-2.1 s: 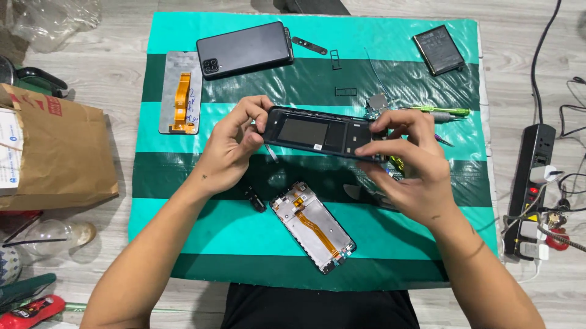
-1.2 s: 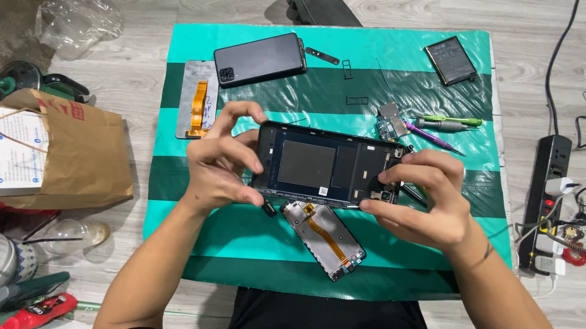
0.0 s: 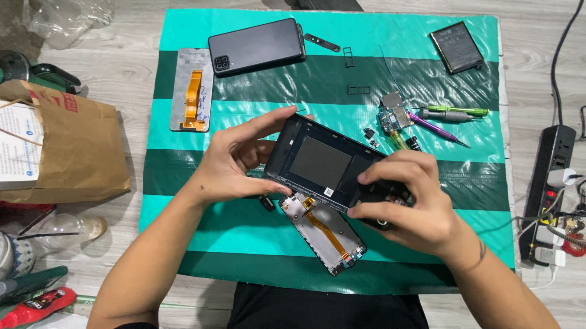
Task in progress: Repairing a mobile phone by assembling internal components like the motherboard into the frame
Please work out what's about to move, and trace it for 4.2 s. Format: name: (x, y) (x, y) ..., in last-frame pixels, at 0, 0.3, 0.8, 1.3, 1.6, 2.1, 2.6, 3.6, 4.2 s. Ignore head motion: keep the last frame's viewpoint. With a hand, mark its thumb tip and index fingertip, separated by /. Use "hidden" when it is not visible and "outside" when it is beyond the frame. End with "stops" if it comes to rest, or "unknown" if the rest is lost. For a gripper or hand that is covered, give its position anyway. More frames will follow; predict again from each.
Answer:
black phone back housing with exposed interior: (337, 171) (336, 168) (316, 160) (317, 156) (314, 149) (213, 51) (231, 62) (274, 78) (287, 83)
narrow black speaker module: (266, 203) (266, 203) (266, 203) (266, 203) (266, 203) (266, 203) (266, 203) (369, 193) (373, 183)
left hand: (289, 195)/(292, 106) (288, 192)/(288, 103) (272, 179)/(281, 102) (292, 184)/(295, 110) (297, 183)/(290, 108) (194, 82)/(132, 39) (209, 102)/(147, 44) (266, 107)/(231, 61) (272, 108)/(266, 75)
right hand: (355, 207)/(351, 212) (357, 210)/(356, 212) (366, 206)/(342, 202) (345, 197)/(340, 189) (342, 179)/(343, 174) (328, 178)/(320, 174) (289, 159)/(280, 145) (371, 213)/(356, 203) (370, 200)/(358, 189)

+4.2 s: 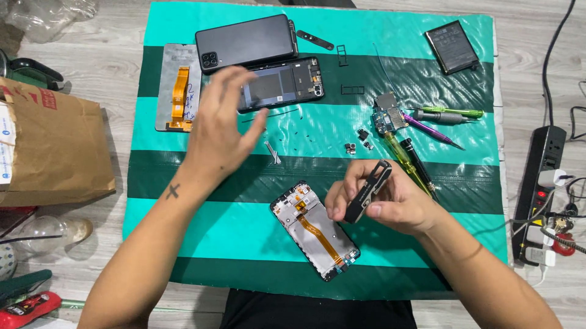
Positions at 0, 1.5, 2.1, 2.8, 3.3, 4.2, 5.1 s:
phone screen frame with orange flex cable: (315, 230) (315, 230) (315, 230) (315, 230) (317, 230) (305, 140) (153, 53)
narrow black speaker module: (368, 192) (319, 190) (319, 171) (362, 131) (420, 103) (399, 81) (399, 81)
phone motherboard with silver shields: (387, 112) (387, 112) (387, 112) (387, 112) (387, 112) (387, 112) (374, 105)
left hand: (263, 109)/(256, 75) (303, 199)/(305, 186) (285, 160)/(290, 157) (296, 241)/(326, 197) (293, 242)/(317, 203) (284, 149)/(279, 136) (150, 76)/(144, 63)
right hand: (364, 211)/(352, 197) (338, 202)/(342, 197) (342, 183)/(341, 181) (380, 144)/(381, 142) (439, 106)/(441, 104) (384, 112)/(399, 108) (372, 121)/(391, 110)

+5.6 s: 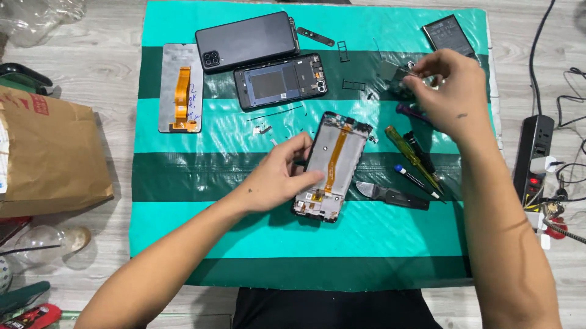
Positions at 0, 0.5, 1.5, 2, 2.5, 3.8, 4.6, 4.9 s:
phone screen frame with orange flex cable: (332, 166) (324, 150) (323, 155) (324, 156) (329, 160) (332, 206) (337, 205) (336, 204)
left hand: (324, 174)/(306, 163) (312, 160)/(315, 137) (322, 160)/(316, 149) (322, 163)/(318, 152) (323, 174)/(315, 157) (326, 194)/(332, 180) (329, 206)/(339, 186) (325, 203)/(336, 180)
right hand: (408, 78)/(415, 73) (387, 104)/(383, 103) (331, 180)/(332, 180) (335, 175)/(335, 178) (341, 190)/(340, 187) (356, 176)/(346, 180) (355, 202)/(353, 195) (357, 208)/(355, 212)

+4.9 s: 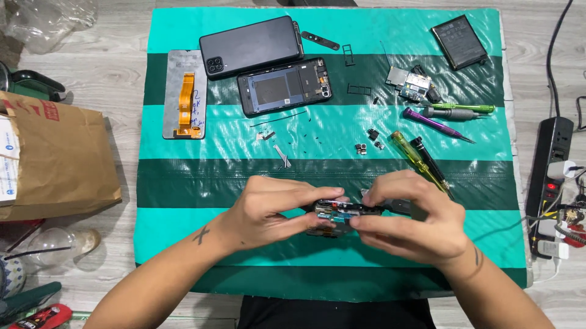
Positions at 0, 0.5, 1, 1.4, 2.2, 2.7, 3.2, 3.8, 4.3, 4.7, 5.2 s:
phone screen frame with orange flex cable: (336, 218) (332, 216) (333, 224) (332, 225) (333, 217) (334, 227) (344, 233) (341, 241) (336, 244) (334, 255) (325, 261)
left hand: (325, 215)/(336, 192) (321, 206)/(331, 183) (322, 209)/(331, 182) (324, 204)/(333, 176) (326, 209)/(336, 188) (328, 231)/(340, 211) (322, 248)/(342, 235) (331, 248)/(341, 235) (329, 230)/(338, 212) (327, 224)/(335, 202) (319, 216)/(332, 197)
right hand: (359, 221)/(356, 226) (355, 206)/(352, 218) (356, 208)/(351, 224) (360, 209)/(351, 221) (354, 215)/(357, 210) (358, 233)/(362, 220) (350, 248)/(363, 237) (348, 246)/(369, 236) (362, 230)/(369, 216) (375, 217)/(372, 207) (372, 219)/(369, 202)

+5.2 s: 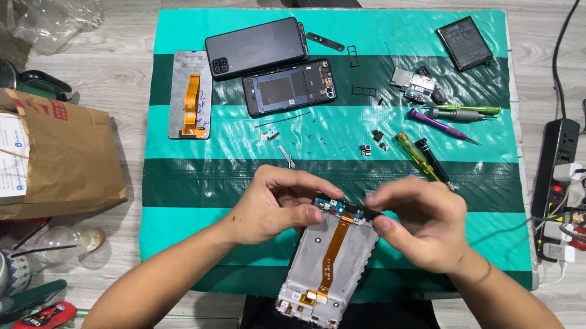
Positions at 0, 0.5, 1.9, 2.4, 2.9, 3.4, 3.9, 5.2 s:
phone screen frame with orange flex cable: (330, 260) (308, 204) (325, 181) (340, 171) (345, 166) (344, 170) (325, 180) (305, 232)
left hand: (325, 216)/(337, 197) (298, 144)/(317, 141) (339, 204)/(315, 154) (318, 170)/(323, 150) (344, 222)/(312, 130) (345, 221)/(318, 132) (327, 220)/(287, 108) (311, 221)/(322, 167)
right hand: (377, 219)/(374, 202) (370, 213)/(343, 162) (359, 207)/(324, 164) (372, 167)/(315, 168) (377, 174)/(324, 168) (378, 185)/(330, 173) (344, 226)/(328, 172) (328, 235)/(324, 202)

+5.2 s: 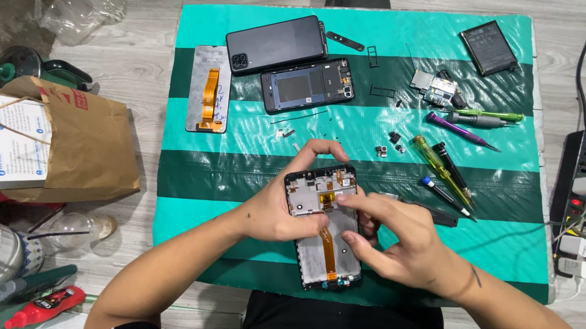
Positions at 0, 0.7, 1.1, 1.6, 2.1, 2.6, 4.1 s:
phone screen frame with orange flex cable: (323, 228) (327, 234) (330, 238) (330, 240) (329, 247) (330, 243) (335, 235)
left hand: (329, 219)/(343, 165) (333, 229)/(348, 174) (335, 235)/(350, 183) (341, 239)/(350, 186) (340, 239)/(356, 186) (340, 227)/(354, 180) (337, 237)/(354, 176)
right hand: (345, 234)/(343, 201) (358, 229)/(371, 195) (355, 224)/(354, 204) (356, 226)/(353, 204) (355, 232)/(357, 210) (358, 226)/(354, 199) (360, 222)/(352, 212)

